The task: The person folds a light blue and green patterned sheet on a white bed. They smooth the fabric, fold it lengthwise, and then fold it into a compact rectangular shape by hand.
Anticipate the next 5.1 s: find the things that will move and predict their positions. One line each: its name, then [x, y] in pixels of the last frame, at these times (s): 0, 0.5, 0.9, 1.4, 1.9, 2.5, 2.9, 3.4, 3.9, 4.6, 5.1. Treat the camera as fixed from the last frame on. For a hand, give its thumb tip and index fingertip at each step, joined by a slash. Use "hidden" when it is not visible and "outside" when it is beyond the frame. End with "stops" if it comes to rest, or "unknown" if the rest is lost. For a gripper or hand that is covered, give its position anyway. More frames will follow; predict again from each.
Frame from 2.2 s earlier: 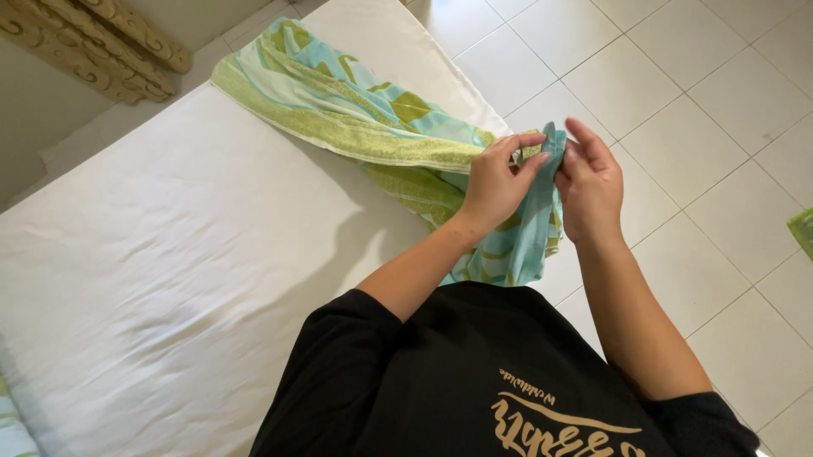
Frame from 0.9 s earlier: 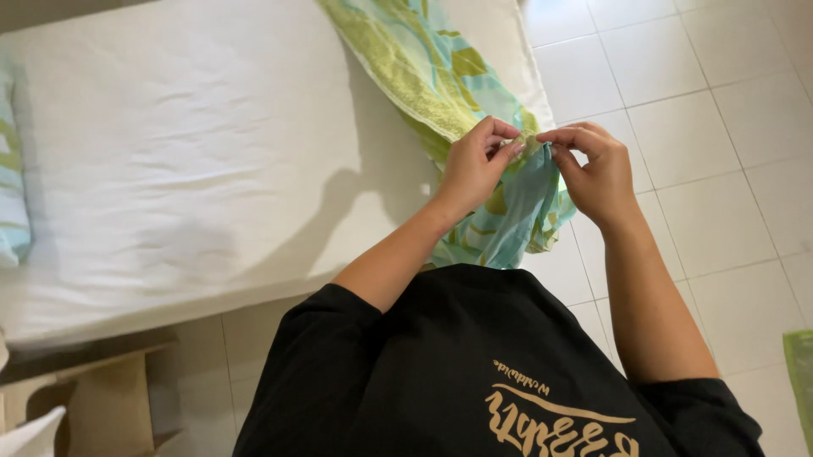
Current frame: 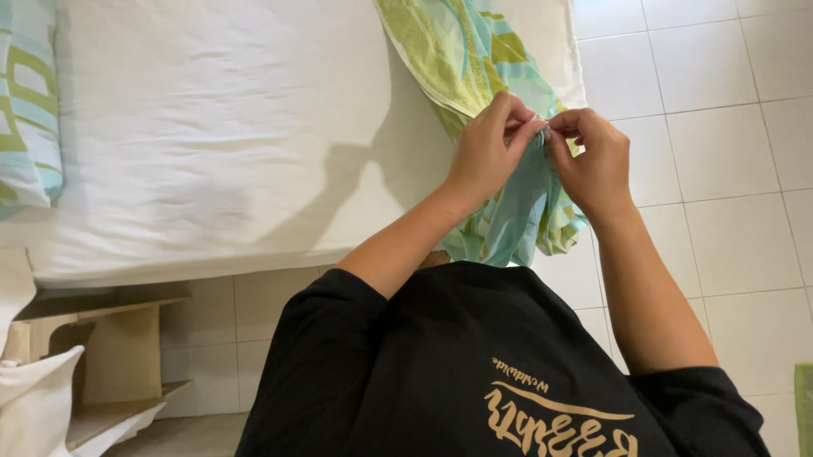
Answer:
light blue and green patterned sheet: [493, 86] [489, 81] [482, 75] [508, 107] [549, 152] [568, 180] [512, 174] [486, 137] [474, 124] [483, 148] [500, 177]
left hand: [541, 125]/[522, 118] [551, 148]/[537, 120] [529, 132]/[530, 118] [490, 111]/[499, 89] [437, 65]/[444, 45] [331, 121]/[328, 117] [381, 110]/[376, 97] [389, 202]/[364, 166] [388, 210]/[381, 192] [349, 189]/[334, 171] [384, 208]/[384, 191]
right hand: [550, 134]/[555, 125] [555, 121]/[554, 97] [546, 120]/[548, 112] [590, 165]/[593, 166] [778, 280]/[764, 278] outside [656, 182]/[662, 183] [490, 179]/[495, 167] [478, 145]/[478, 139] [552, 221]/[557, 219] [512, 235]/[520, 227]

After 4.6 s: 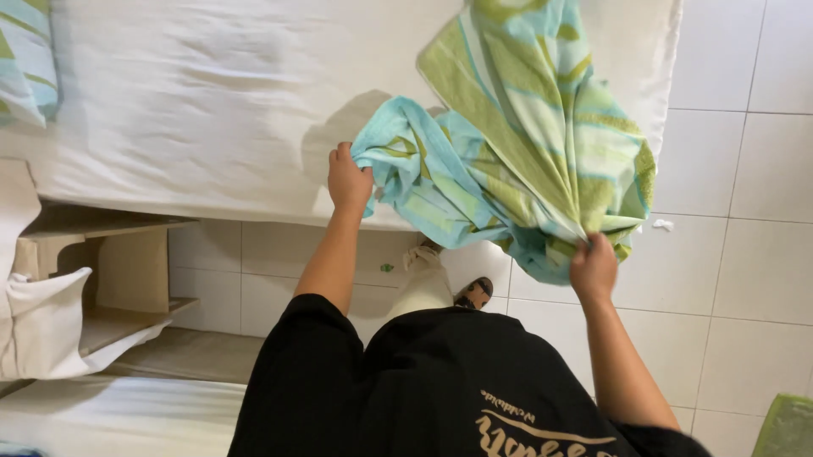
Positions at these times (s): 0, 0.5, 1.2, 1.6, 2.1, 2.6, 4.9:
light blue and green patterned sheet: [527, 146] [539, 191] [516, 169] [508, 138] [506, 135] [510, 140] [463, 369]
left hand: [366, 164]/[352, 141] [401, 203]/[404, 183] [360, 193]/[351, 171] [326, 175]/[328, 162] [332, 167]/[337, 147] [395, 196]/[398, 180] outside
right hand: [582, 240]/[587, 238] [535, 250]/[545, 242] [470, 207]/[480, 211] [468, 138]/[476, 135] [458, 139]/[462, 136] [454, 144]/[457, 147] outside

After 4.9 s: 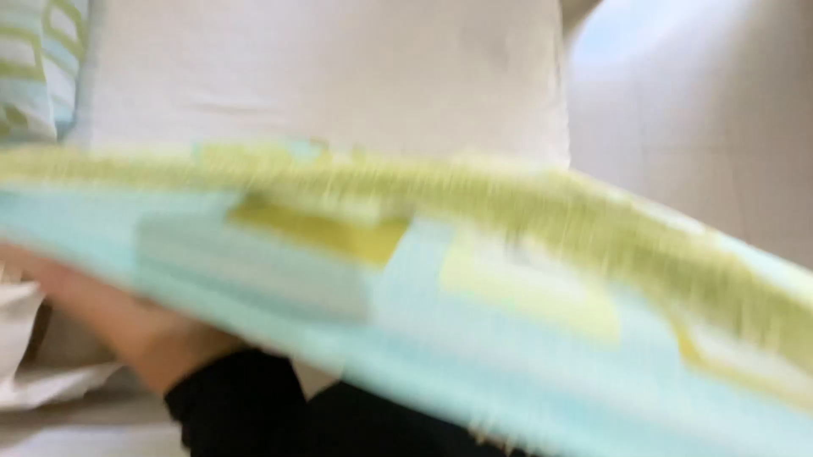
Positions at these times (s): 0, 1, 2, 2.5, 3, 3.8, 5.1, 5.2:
light blue and green patterned sheet: [432, 267] [522, 289] [612, 285] [604, 220] [602, 213] [637, 260] [628, 261] [624, 265]
left hand: [12, 16]/[5, 14] [566, 181]/[560, 150] [526, 263]/[541, 229] [465, 169]/[460, 157] [426, 133]/[425, 128] [597, 261]/[621, 231] [500, 240]/[496, 227] [481, 230]/[479, 222]
right hand: [781, 215]/[765, 213] [654, 142]/[589, 145] outside outside unknown

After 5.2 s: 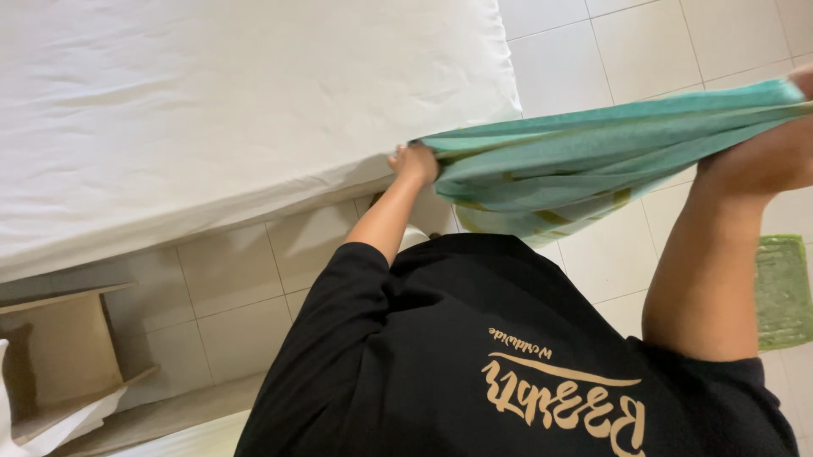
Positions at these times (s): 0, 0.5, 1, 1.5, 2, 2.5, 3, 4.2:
light blue and green patterned sheet: [578, 159] [546, 139] [527, 163] [524, 184] [500, 225] [530, 202] [515, 191] [512, 146]
left hand: [431, 162]/[428, 154] [380, 126]/[367, 123] [413, 169]/[420, 172] [418, 170]/[407, 155] [437, 219]/[436, 213] [474, 206]/[478, 198] [491, 205]/[497, 199] [311, 101]/[289, 77]
right hand: outside/[777, 116] outside/[791, 108] [779, 82]/[708, 89] outside/[724, 164] [696, 255]/[631, 255] [764, 184]/[670, 185] [661, 107]/[613, 129] outside/[761, 128]

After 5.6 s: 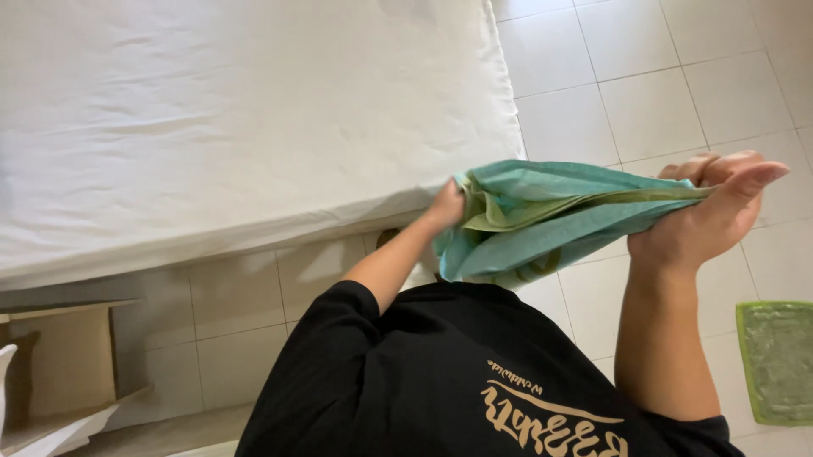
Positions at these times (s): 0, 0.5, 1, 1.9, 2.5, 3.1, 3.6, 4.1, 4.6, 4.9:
light blue and green patterned sheet: [553, 216] [513, 203] [490, 189] [497, 213] [504, 222] [494, 62] [356, 36] [355, 139] [344, 73] [364, 95]
left hand: [469, 187]/[468, 176] [351, 145]/[359, 134] [374, 169]/[391, 170] [342, 176]/[323, 152] [400, 211]/[407, 219] [321, 12]/[314, 6] [147, 133]/[148, 127] [275, 264]/[268, 273] [209, 47]/[188, 50] [281, 170]/[253, 181]
right hand: [780, 182]/[716, 203] [764, 171]/[747, 182] [617, 112]/[606, 134] [678, 167]/[673, 185] [622, 185]/[617, 193] unknown

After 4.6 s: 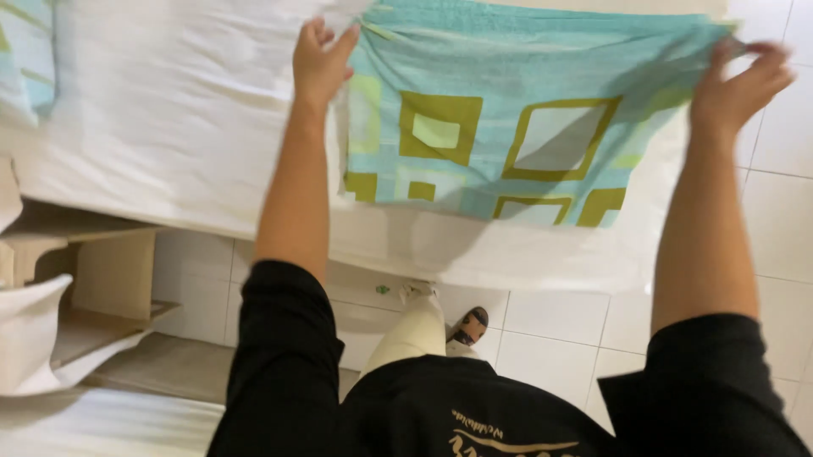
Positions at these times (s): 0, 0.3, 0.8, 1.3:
light blue and green patterned sheet: [502, 114] [498, 111] [536, 103] [559, 109]
left hand: [353, 30]/[323, 15] [371, 162]/[337, 160] [500, 126]/[492, 100] [477, 218]/[474, 199]
right hand: [724, 54]/[758, 45] [562, 197]/[597, 191] [455, 160]/[479, 139] [585, 202]/[564, 206]

